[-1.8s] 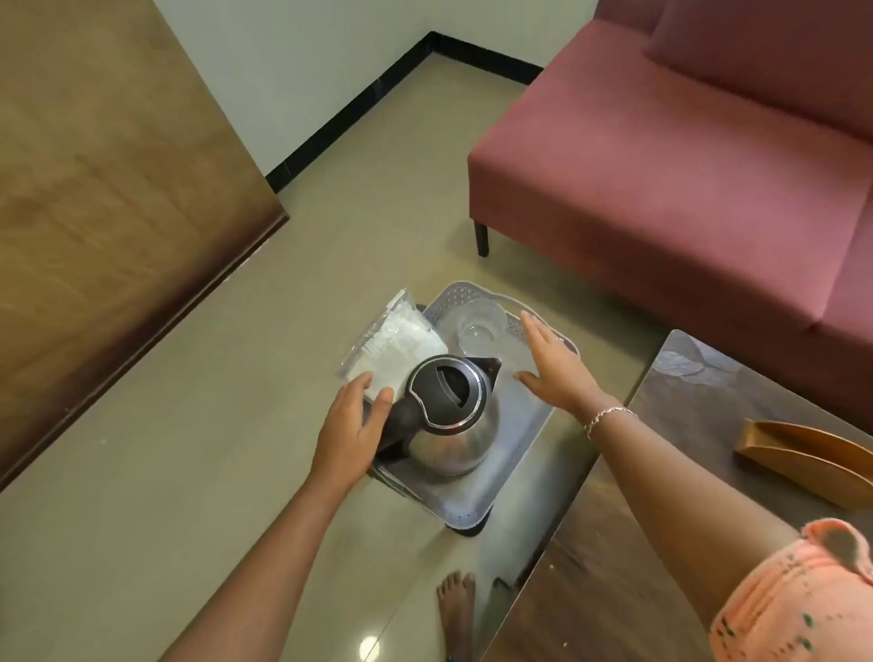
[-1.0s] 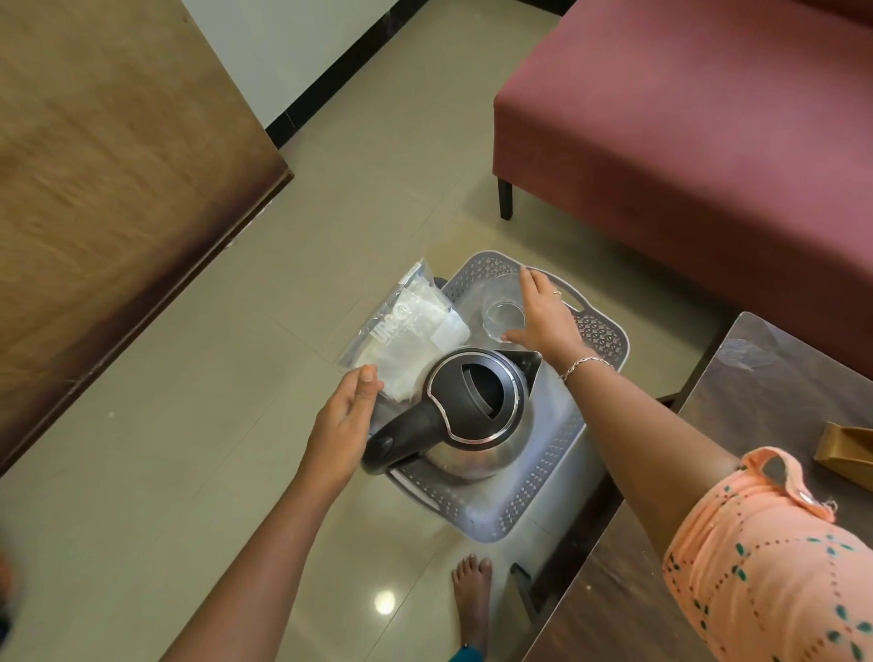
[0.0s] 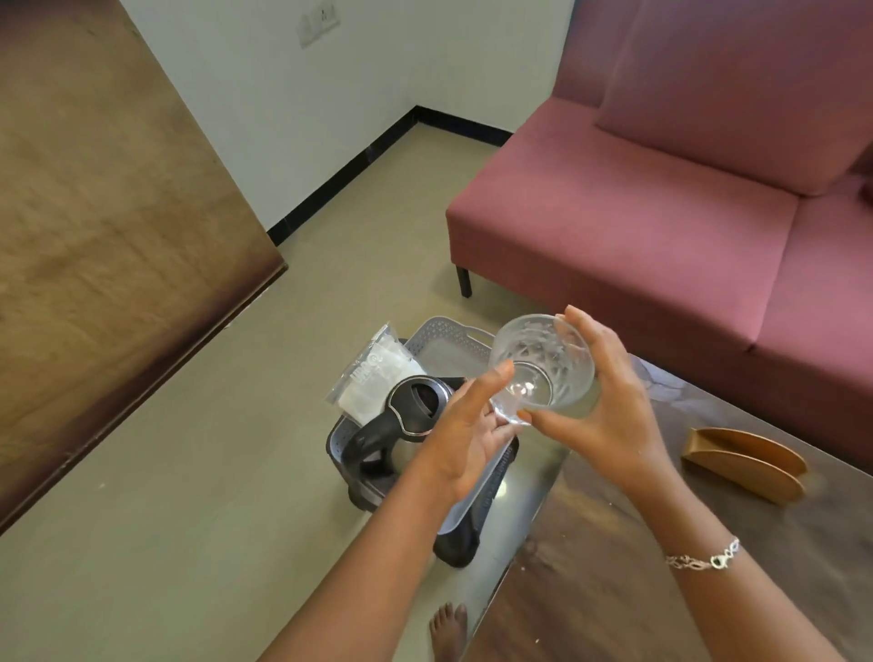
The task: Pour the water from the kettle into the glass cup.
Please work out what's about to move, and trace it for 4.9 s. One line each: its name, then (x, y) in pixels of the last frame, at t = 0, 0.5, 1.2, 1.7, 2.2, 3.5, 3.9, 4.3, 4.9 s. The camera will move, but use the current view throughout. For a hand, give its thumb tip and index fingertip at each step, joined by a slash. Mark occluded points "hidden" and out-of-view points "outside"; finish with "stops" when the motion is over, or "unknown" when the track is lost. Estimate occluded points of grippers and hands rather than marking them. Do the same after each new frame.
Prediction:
clear glass cup: (540, 366) (570, 441) (568, 467) (608, 484) outside outside outside outside outside
steel electric kettle with black handle: (413, 423) (413, 423) (425, 431) (431, 429) (519, 453) outside outside outside outside
left hand: (523, 378)/(525, 365) (541, 439)/(555, 436) (386, 463)/(374, 440) (395, 458)/(387, 438) (461, 464)/(461, 438) unknown
right hand: (519, 411)/(558, 309) (525, 491)/(572, 383) (530, 521)/(577, 419) (571, 538)/(617, 431) outside/(859, 512) outside outside outside outside

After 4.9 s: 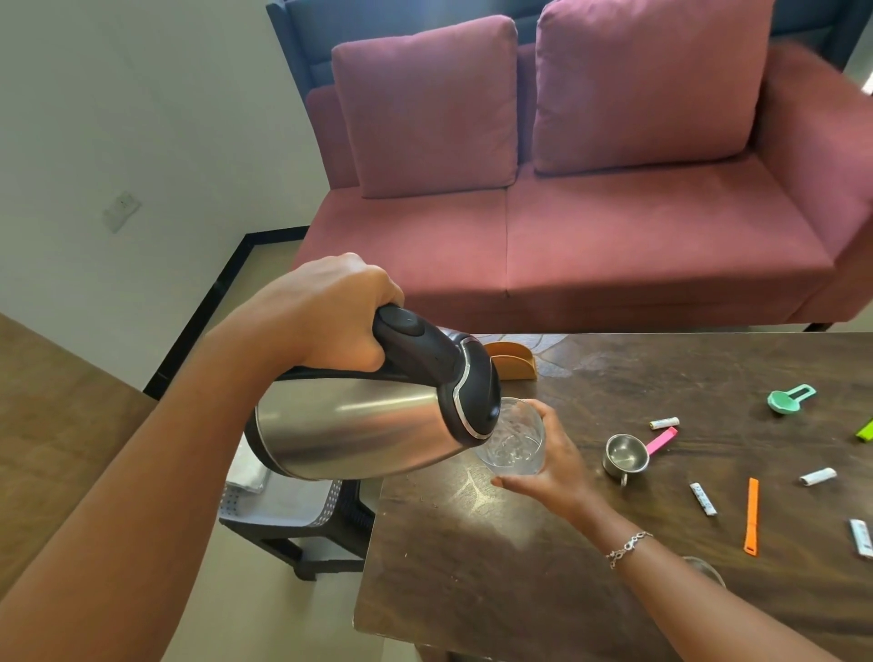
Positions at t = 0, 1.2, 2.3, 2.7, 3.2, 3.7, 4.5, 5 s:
clear glass cup: (513, 438) (515, 437) (517, 439) (517, 443) (520, 445) (520, 442) (523, 435) (519, 418)
left hand: (362, 342)/(367, 342) (370, 331)/(376, 332) (373, 325)/(378, 327) (374, 330)/(378, 332) (377, 328)/(383, 331) (382, 326)/(386, 327) (367, 337)/(367, 331) (333, 361)/(332, 355)
right hand: (486, 480)/(514, 402) (491, 479)/(520, 404) (494, 482)/(525, 406) (494, 487)/(524, 409) (497, 489)/(528, 412) (498, 486)/(529, 409) (497, 479)/(529, 403) (491, 462)/(526, 386)

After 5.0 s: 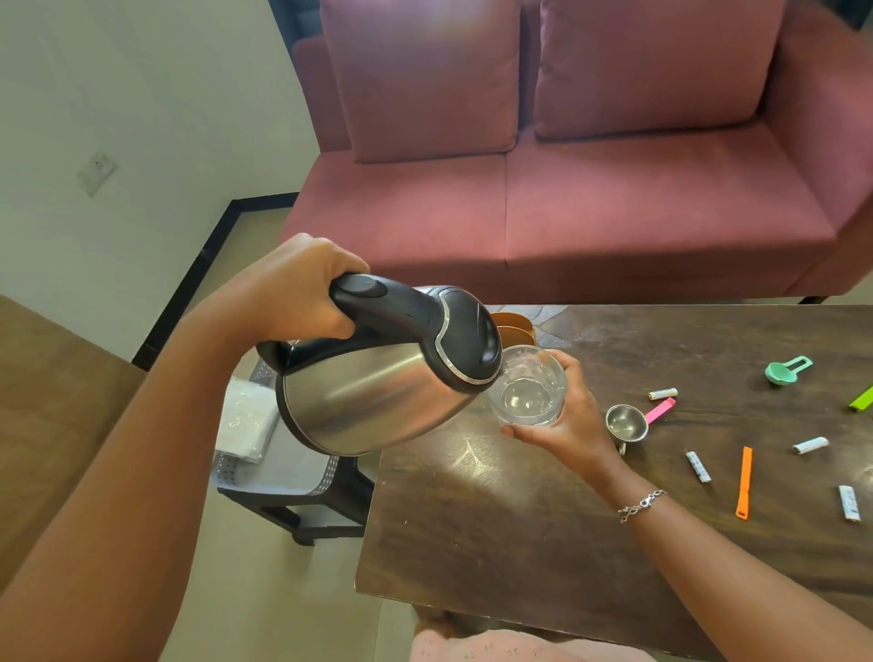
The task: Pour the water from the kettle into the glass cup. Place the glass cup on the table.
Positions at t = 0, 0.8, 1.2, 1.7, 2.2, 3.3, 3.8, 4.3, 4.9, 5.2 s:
clear glass cup: (528, 388) (457, 379) (379, 377) (319, 370) (302, 369) (307, 354) (352, 341) (517, 324) (642, 326) (645, 333)
steel electric kettle with black handle: (386, 373) (317, 392) (265, 415) (278, 434) (284, 442) (279, 449) stops
left hand: (339, 327)/(339, 319) (223, 395)/(225, 375) (178, 424)/(170, 402) (199, 434)/(203, 415) (210, 437)/(211, 420) (179, 424)/(180, 401) (300, 318)/(344, 316) (481, 299)/(501, 307) (627, 280)/(648, 295) (626, 296)/(652, 314)
right hand: (499, 431)/(535, 355) (437, 421)/(465, 347) (360, 418)/(398, 344) (310, 402)/(356, 344) (292, 398)/(340, 346) (290, 389)/(339, 331) (335, 379)/(375, 317) (494, 365)/(525, 302) (625, 356)/(651, 309) (634, 358)/(654, 318)

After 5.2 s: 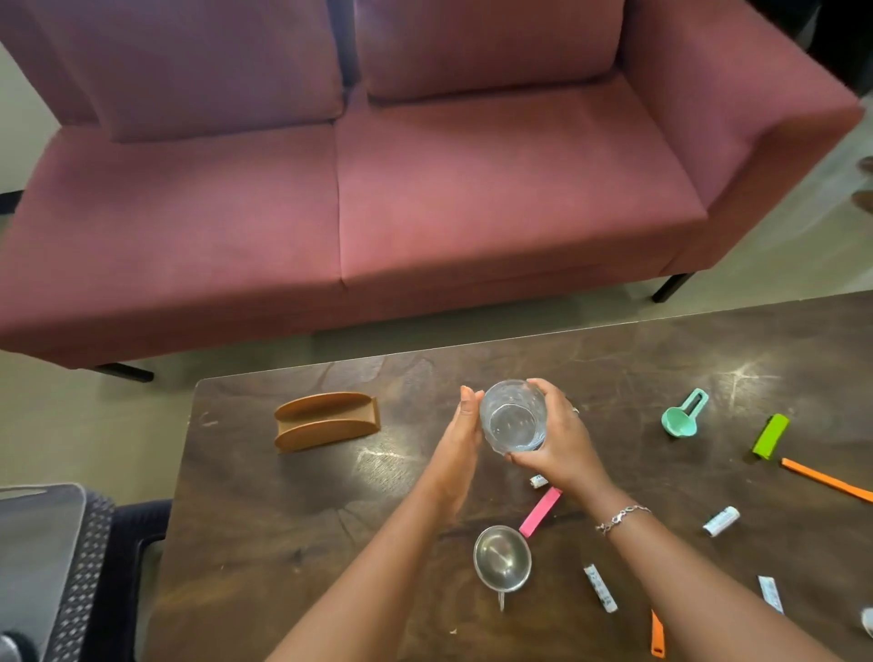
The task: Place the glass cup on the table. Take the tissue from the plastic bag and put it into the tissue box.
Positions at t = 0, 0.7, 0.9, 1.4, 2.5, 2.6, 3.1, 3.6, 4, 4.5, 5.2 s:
left hand: (474, 386)/(518, 395) (489, 383)/(520, 388) (501, 401)/(490, 387) (403, 542)/(385, 477) outside outside outside outside outside outside outside
right hand: (504, 453)/(524, 383) (508, 441)/(528, 374) (512, 444)/(533, 371) (461, 539)/(475, 455) outside outside outside outside outside outside outside

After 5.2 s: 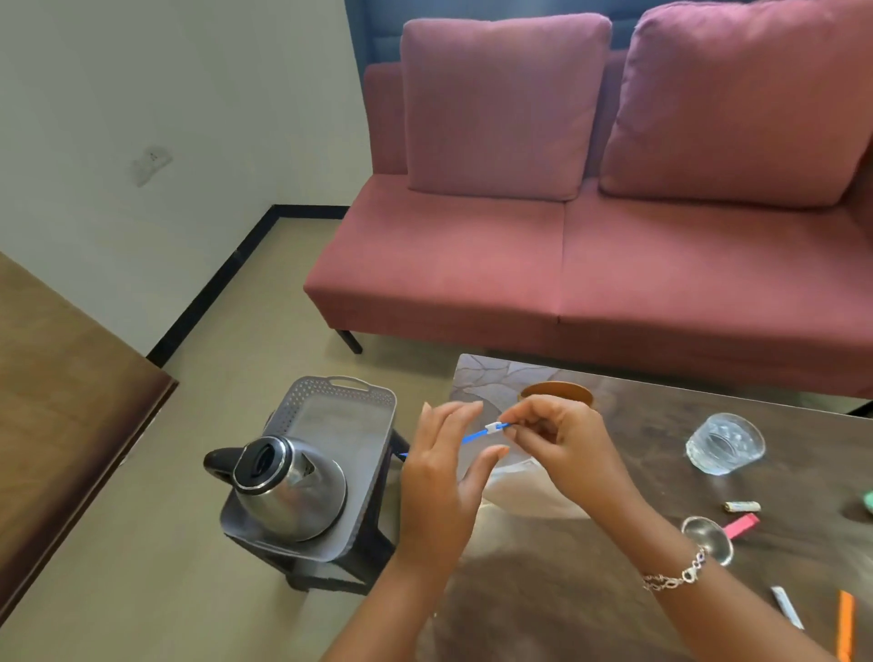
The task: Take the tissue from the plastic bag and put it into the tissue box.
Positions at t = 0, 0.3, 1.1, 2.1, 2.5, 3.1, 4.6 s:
clear plastic zip bag with blue seal: (510, 471) (537, 515) (605, 482) (577, 503) (579, 510) (582, 517) (589, 505)
left hand: (504, 438)/(489, 407) (548, 454)/(548, 456) (529, 490)/(509, 496) (527, 461)/(528, 454) (564, 486)/(567, 486) (564, 493)/(577, 493) (564, 505)/(582, 484)
right hand: (507, 428)/(498, 426) (553, 462)/(555, 467) (688, 424)/(696, 435) (591, 463)/(577, 463) (576, 493)/(564, 495) (584, 498)/(569, 492) (623, 487)/(606, 480)

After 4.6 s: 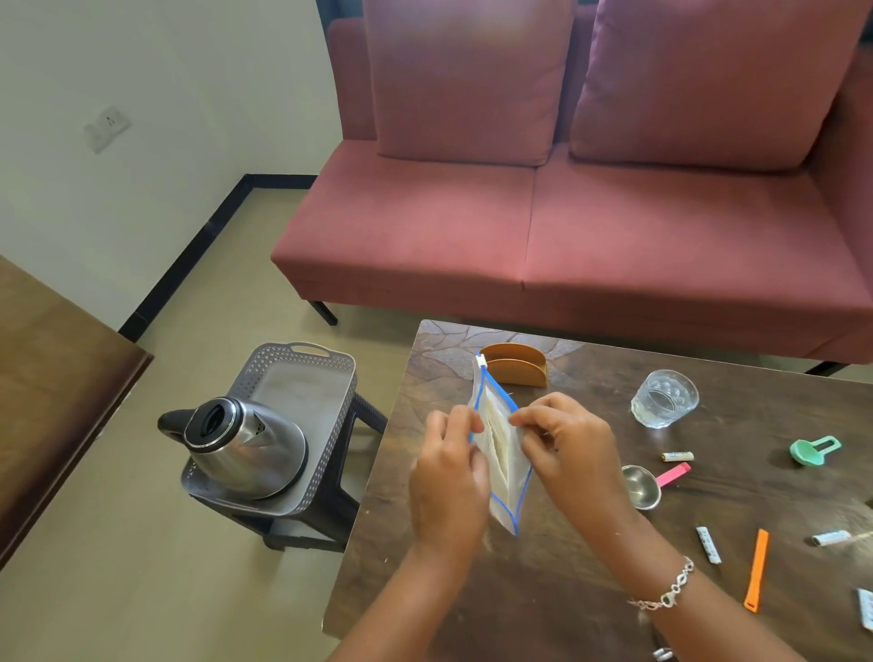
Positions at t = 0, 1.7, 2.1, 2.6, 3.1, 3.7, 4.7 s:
clear plastic zip bag with blue seal: (499, 446) (514, 499) (503, 469) (504, 501) (489, 449) (534, 470) (507, 571)
white tissue sheet: hidden hidden (504, 436) (550, 401) (645, 387) (503, 405) (495, 488)
left hand: (467, 443)/(482, 422) (484, 446)/(507, 436) (483, 435)/(503, 422) (486, 431)/(500, 421) (477, 432)/(489, 408) (534, 460)/(538, 443) (433, 546)/(435, 547)
right hand: (528, 428)/(513, 422) (531, 436)/(511, 467) (535, 448)/(527, 458) (609, 342)/(602, 326) (667, 349)/(635, 341) (523, 386)/(518, 394) (519, 491)/(514, 489)

